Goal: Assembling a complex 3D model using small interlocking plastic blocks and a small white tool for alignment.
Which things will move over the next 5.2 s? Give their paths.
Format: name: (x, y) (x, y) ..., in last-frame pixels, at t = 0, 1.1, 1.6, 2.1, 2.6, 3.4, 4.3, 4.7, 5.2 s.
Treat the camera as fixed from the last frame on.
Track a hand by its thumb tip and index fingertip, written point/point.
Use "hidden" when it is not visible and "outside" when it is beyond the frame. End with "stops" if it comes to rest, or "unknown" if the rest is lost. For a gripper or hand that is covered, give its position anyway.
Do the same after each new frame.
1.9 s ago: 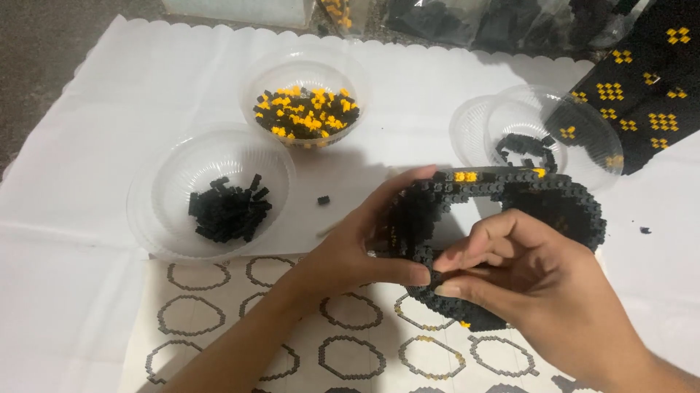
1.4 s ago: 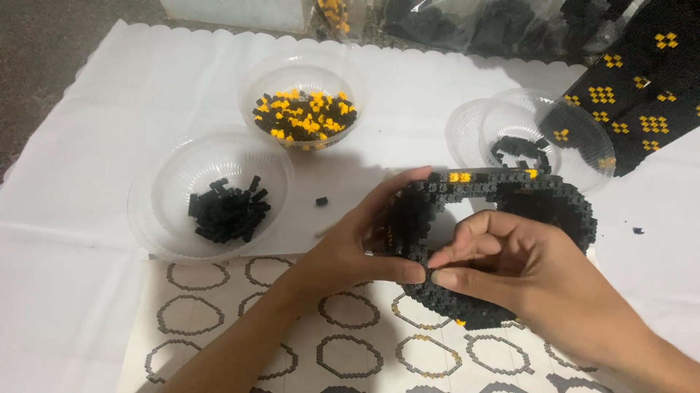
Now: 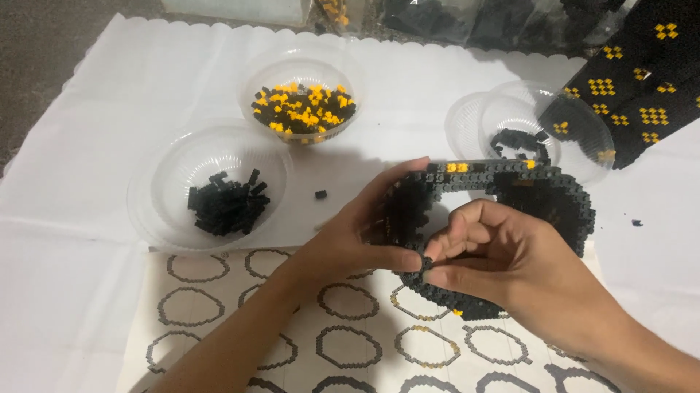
right hand: (432, 276)/(452, 247) (431, 276)/(441, 256) (435, 279)/(456, 260) (436, 278)/(459, 259) (435, 289)/(450, 250) (443, 299)/(445, 262) (532, 164)/(507, 160) (521, 159)/(508, 149) (533, 168)/(508, 163)

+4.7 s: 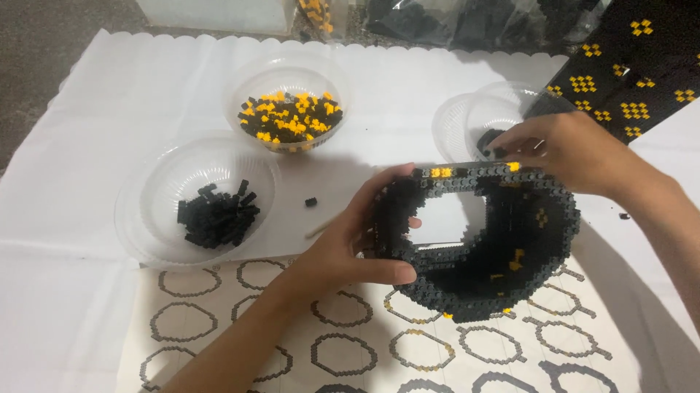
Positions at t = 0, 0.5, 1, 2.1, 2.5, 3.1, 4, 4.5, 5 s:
tiny black interlocking block: hidden hidden (539, 124) hidden hidden (547, 255) (427, 282) (421, 281) (419, 280)
right hand: (508, 159)/(495, 150) (520, 168)/(496, 164) (552, 128)/(545, 99) (640, 119)/(614, 114) (653, 212)/(680, 219) (549, 272)/(523, 250) (436, 297)/(436, 286) (433, 295)/(434, 283) (433, 290)/(433, 282)

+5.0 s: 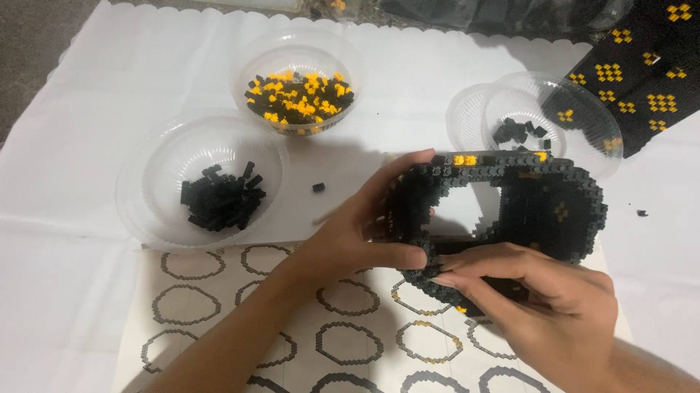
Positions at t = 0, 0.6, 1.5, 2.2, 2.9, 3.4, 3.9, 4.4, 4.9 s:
left hand: (424, 261)/(430, 158) (428, 260)/(433, 158) (426, 262)/(432, 160) (425, 264)/(433, 159) (427, 267)/(433, 160) (426, 268)/(433, 162) (426, 263)/(431, 161) (424, 259)/(431, 160) (423, 227)/(432, 160)
right hand: (449, 282)/(449, 274) (452, 283)/(449, 274) (448, 280)/(449, 271) (438, 276)/(459, 254) (437, 277)/(443, 248) (437, 277)/(444, 244) (682, 183)/(644, 166) (644, 184)/(634, 146) (432, 267)/(431, 221)

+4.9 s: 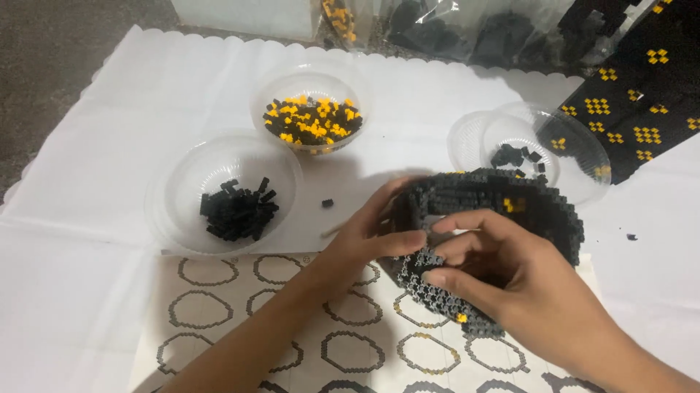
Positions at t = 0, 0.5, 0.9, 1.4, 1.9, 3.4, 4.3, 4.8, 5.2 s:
hollow black and yellow block model: (483, 248) (515, 298) (511, 284) (510, 285) (510, 286) (512, 287) (497, 286) (474, 250) (465, 247)
small white plastic mallet: (335, 229) (335, 229) (382, 194) (422, 229) (426, 253) (368, 183) (356, 192) stops
left hand: (424, 240)/(432, 182) (458, 280)/(469, 221) (381, 223)/(379, 200) (399, 229)/(401, 218) (408, 257)/(402, 262) (345, 196)/(363, 176) (404, 211)/(428, 215) (381, 188)/(420, 194) (394, 210)/(423, 189)
right hand: (432, 279)/(431, 237) (463, 342)/(461, 281) (449, 316)/(448, 255) (451, 316)/(456, 245) (444, 316)/(448, 243) (511, 339)/(542, 216) (504, 364)/(520, 216) (482, 324)/(503, 218) (474, 319)/(493, 228)

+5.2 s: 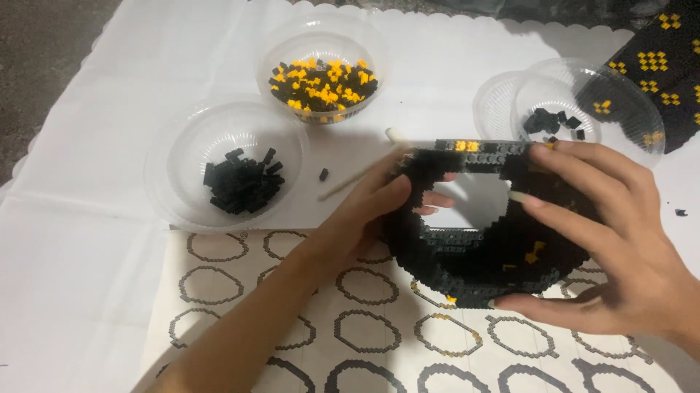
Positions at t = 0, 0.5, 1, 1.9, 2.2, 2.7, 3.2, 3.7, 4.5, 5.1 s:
tiny black interlocking block: hidden hidden hidden hidden hidden (563, 239) (554, 240) (519, 243) (442, 262) (433, 266)
left hand: (411, 181)/(444, 158) (403, 178)/(432, 144) (407, 178)/(434, 148) (405, 175)/(440, 147) (404, 175)/(439, 149) (403, 177)/(430, 151) stops
right hand: (498, 301)/(527, 201) (505, 313)/(545, 173) (646, 182)/(663, 120) (590, 134)/(577, 117) (620, 89)/(612, 92) (582, 248)/(562, 231) (576, 246)/(558, 231) (544, 253)/(518, 237) (446, 274)/(450, 271) (436, 278)/(456, 264)

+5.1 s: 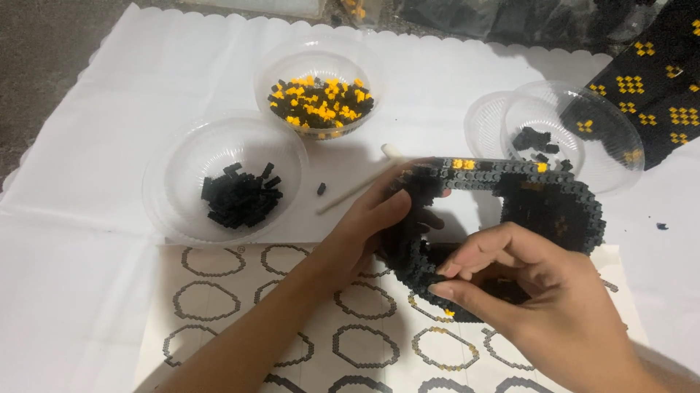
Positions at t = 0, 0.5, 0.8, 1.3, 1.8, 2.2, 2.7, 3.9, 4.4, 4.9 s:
small white plastic mallet: (366, 179) (366, 179) (366, 179) (366, 179) (366, 179) (366, 179) hidden (400, 256) (392, 278) (367, 279)
left hand: (410, 197)/(435, 170) (412, 196)/(438, 169) (413, 197)/(439, 168) (413, 195)/(439, 171) (415, 197)/(439, 168) (415, 196)/(438, 169) (395, 174)/(422, 157) (382, 259)/(389, 247) (376, 283)/(369, 267) (356, 282)/(352, 272)
right hand: (439, 291)/(458, 277) (438, 288)/(454, 273) (440, 285)/(453, 270) (438, 280)/(435, 247) (433, 282)/(433, 243) (430, 278)/(436, 237) (423, 295)/(427, 235) (422, 296)/(424, 226) (429, 289)/(423, 226) (424, 300)/(421, 223)

